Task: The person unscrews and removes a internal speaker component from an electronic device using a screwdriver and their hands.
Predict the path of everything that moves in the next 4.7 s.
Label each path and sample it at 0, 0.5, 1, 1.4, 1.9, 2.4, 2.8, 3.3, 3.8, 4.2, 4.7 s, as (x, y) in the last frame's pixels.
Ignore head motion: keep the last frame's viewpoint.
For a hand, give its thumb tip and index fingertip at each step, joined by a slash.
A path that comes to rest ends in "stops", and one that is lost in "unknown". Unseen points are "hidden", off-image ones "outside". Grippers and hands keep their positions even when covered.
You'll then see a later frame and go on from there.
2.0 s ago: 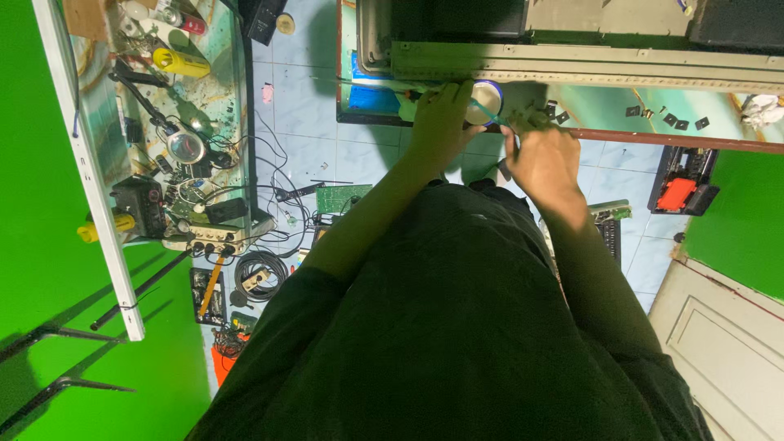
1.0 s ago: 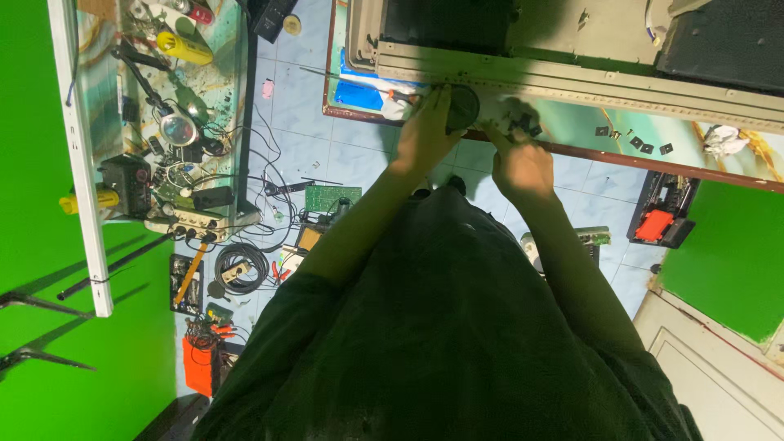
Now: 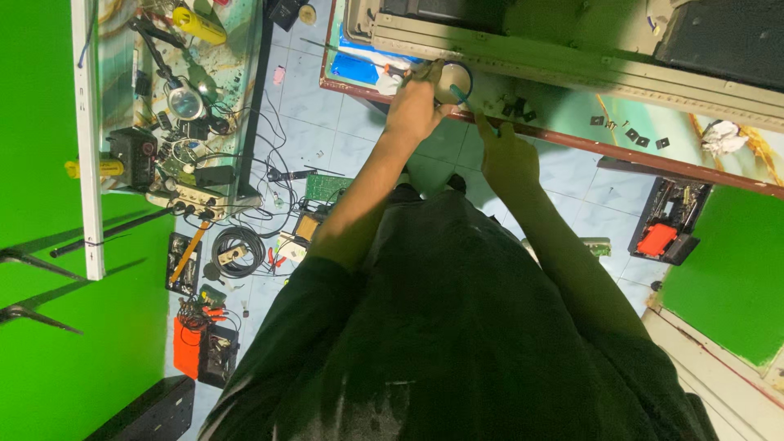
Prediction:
teal toothbrush: (475, 110) (475, 116) (480, 115) (484, 121) (490, 114) (483, 93) (486, 89) (484, 100) (484, 112) (480, 108) (487, 104)
left hand: (450, 109)/(431, 95) (453, 109)/(436, 63) (450, 112)/(429, 99) (450, 109)/(438, 58) stops
right hand: (489, 146)/(481, 113) (489, 155)/(481, 118) (497, 152)/(486, 117) (502, 159)/(489, 122) (500, 161)/(497, 122) (499, 123)/(491, 88) (505, 121)/(496, 86) (505, 130)/(499, 100) (495, 144)/(492, 115) (489, 149)/(489, 113) (498, 145)/(498, 109)

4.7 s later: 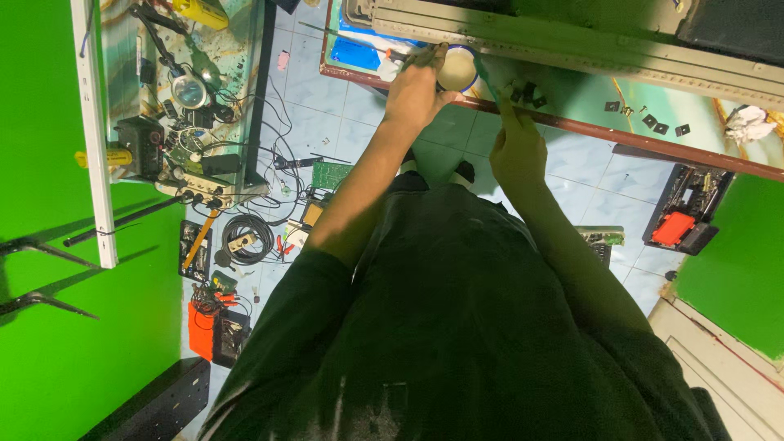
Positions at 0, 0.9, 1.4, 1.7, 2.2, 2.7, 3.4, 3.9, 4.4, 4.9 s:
teal toothbrush: (492, 89) (492, 105) (508, 107) (511, 99) (487, 93) (479, 99) (478, 97) (477, 94) (471, 92) (481, 98)
right hand: (504, 133)/(504, 95) (515, 131)/(504, 103) (520, 133)/(518, 106) (516, 125)/(518, 104) (504, 134)/(500, 104) (494, 134)/(485, 103) (488, 132)/(481, 100) (483, 134)/(477, 104) (483, 134)/(477, 102) (488, 143)/(482, 109)

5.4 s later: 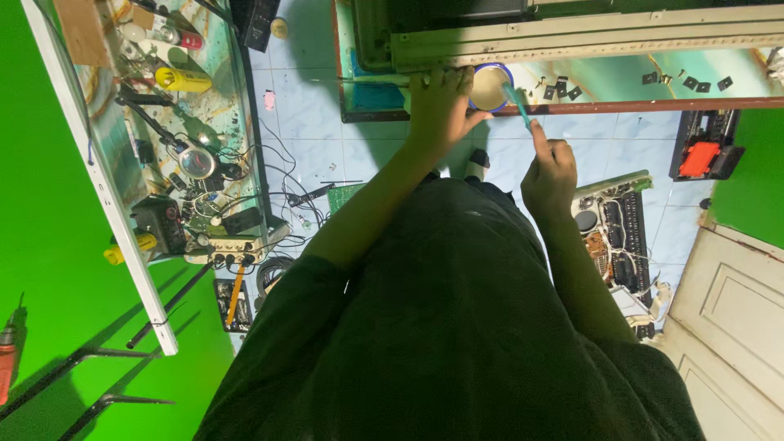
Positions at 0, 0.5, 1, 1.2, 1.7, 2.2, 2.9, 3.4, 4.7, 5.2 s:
teal toothbrush: (526, 115) (529, 106) (575, 86) (595, 76) outside outside outside outside outside outside
left hand: (489, 118)/(466, 65) (489, 105)/(474, 58) (466, 50)/(469, 22) (469, 53)/(465, 40) outside outside outside outside outside outside
right hand: (541, 154)/(533, 125) (543, 135)/(541, 114) (581, 122)/(587, 95) (605, 123)/(610, 92) (768, 14)/outside outside outside outside outside outside

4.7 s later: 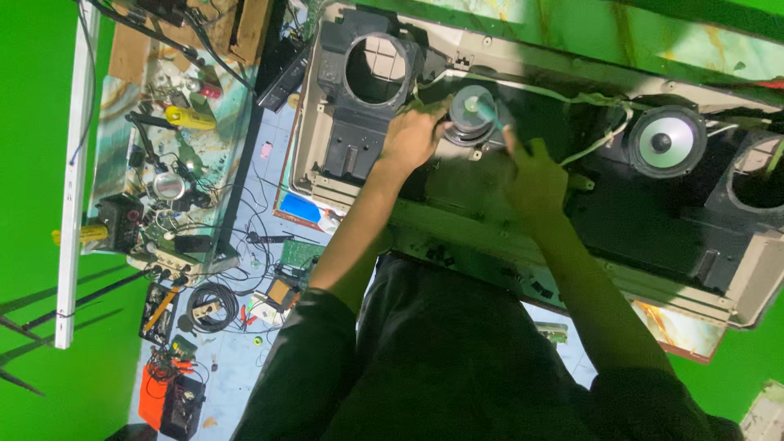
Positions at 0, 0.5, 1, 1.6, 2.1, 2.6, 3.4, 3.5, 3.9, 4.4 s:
teal toothbrush: (501, 126) (494, 130) (490, 123) (480, 116) (467, 132) (490, 122) (505, 94) (492, 109) (498, 106) (487, 120)
left hand: (444, 131)/(448, 101) (458, 137)/(449, 103) (456, 131)/(447, 102) (455, 136)/(452, 92) (451, 134)/(432, 79) (458, 130)/(442, 94) (462, 127)/(449, 93) (462, 129)/(447, 93) (460, 131)/(456, 92) (458, 134)/(456, 94)
right hand: (513, 167)/(504, 132) (506, 170)/(494, 136) (505, 163)/(494, 127) (502, 147)/(487, 121) (483, 160)/(470, 133) (506, 154)/(491, 123) (515, 136)/(509, 103) (502, 132)/(497, 101) (504, 146)/(499, 114) (501, 151)/(500, 119)

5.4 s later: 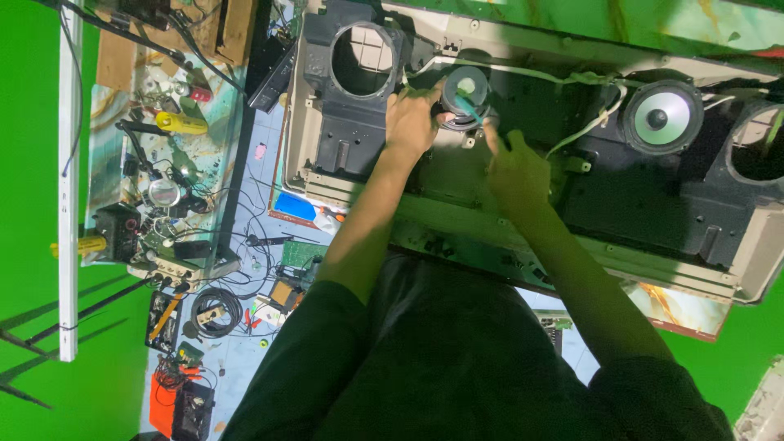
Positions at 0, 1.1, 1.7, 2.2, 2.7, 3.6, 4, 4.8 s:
teal toothbrush: (479, 119) (494, 129) (487, 119) (476, 118) (471, 118) (463, 109) (468, 112) (475, 53)
left hand: (448, 118)/(445, 78) (448, 118)/(445, 80) (447, 117)/(443, 84) (447, 117)/(444, 82) (448, 119)/(415, 59) (447, 120)/(413, 59) (446, 121)/(431, 78) (476, 111)/(431, 77)
right hand: (504, 157)/(493, 119) (517, 160)/(507, 129) (515, 142)/(503, 117) (505, 149)/(494, 115) (489, 148)/(485, 115) (481, 139)/(477, 107) (488, 136)/(484, 110) (498, 72)/(487, 51)

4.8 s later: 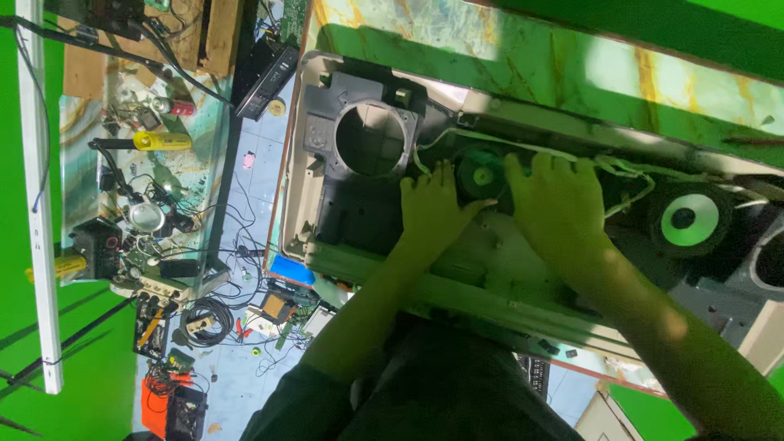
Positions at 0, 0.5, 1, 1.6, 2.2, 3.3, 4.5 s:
teal toothbrush: (500, 164) (498, 152) (499, 160) (511, 160) (529, 178) (511, 208) (449, 232)
left hand: (493, 206)/(444, 160) (488, 204)/(443, 160) (489, 204)/(444, 159) (491, 201)/(464, 146) (493, 203)/(470, 148) (498, 209)/(471, 159) (468, 200)/(447, 169)
right hand: (524, 191)/(512, 163) (526, 185)/(513, 157) (528, 192)/(515, 159) (532, 193)/(522, 159) (546, 211)/(539, 177) (503, 238)/(513, 207) (452, 265)/(459, 247)

